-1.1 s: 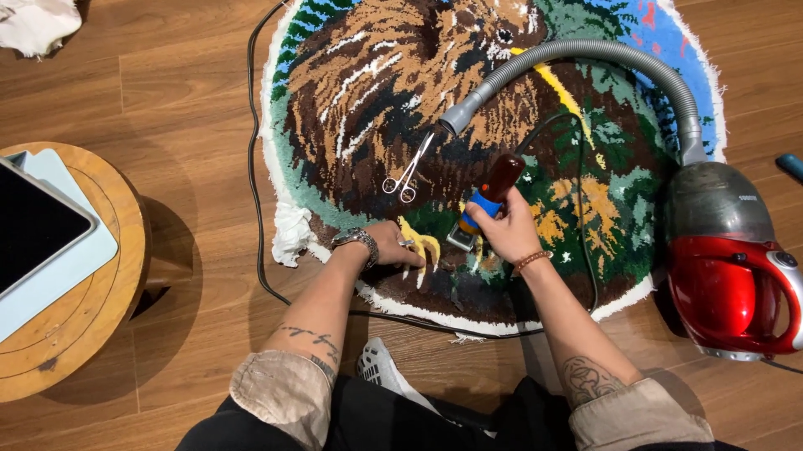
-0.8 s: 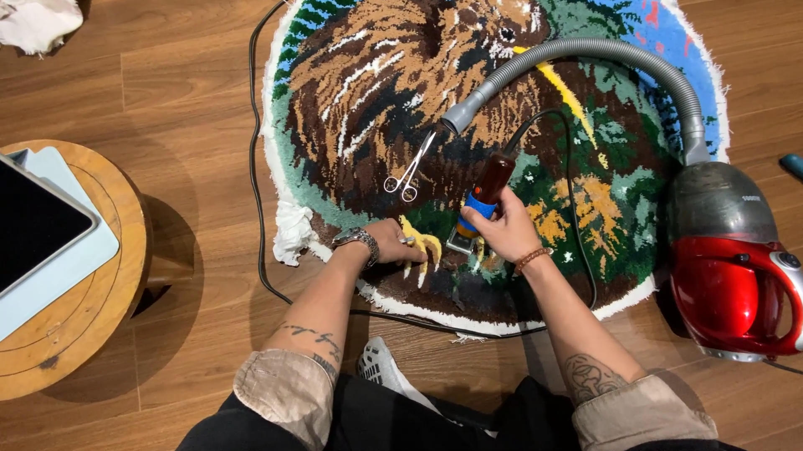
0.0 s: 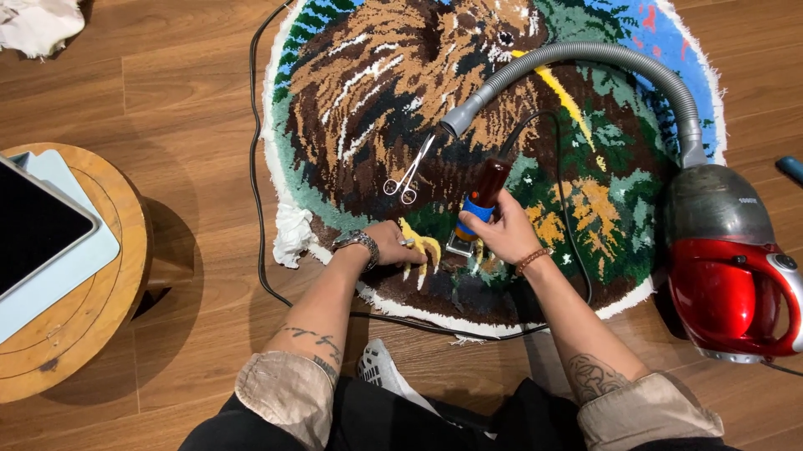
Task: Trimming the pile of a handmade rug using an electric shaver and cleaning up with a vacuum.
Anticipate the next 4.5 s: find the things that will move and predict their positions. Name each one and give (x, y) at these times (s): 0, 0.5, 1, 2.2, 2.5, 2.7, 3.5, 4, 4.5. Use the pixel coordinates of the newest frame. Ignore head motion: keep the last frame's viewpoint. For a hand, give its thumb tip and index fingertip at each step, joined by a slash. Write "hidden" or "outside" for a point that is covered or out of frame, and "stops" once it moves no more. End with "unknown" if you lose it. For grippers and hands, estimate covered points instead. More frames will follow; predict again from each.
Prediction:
dark red electric shaver with blue band: (478, 207) (476, 212) (489, 211) (497, 222) (496, 224) (496, 224) (494, 232) (517, 231) (503, 236)
right hand: (462, 219)/(475, 199) (458, 225)/(469, 206) (472, 219)/(486, 203) (482, 223)/(498, 213) (481, 225)/(497, 217) (480, 226)/(497, 216) (475, 229)/(495, 221) (497, 228)/(518, 222) (485, 233)/(505, 227)

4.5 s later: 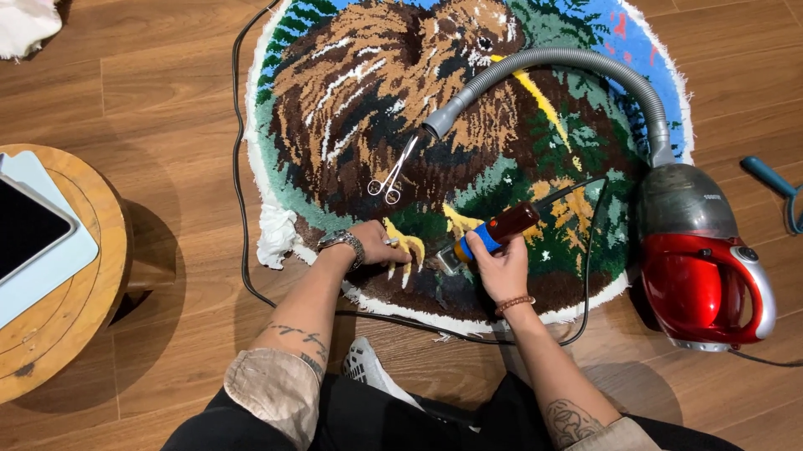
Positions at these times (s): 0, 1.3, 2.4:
dark red electric shaver with blue band: (487, 237) (447, 221) (462, 209)
right hand: (469, 234)/(489, 228) (433, 234)/(440, 213) (448, 219)/(459, 202)

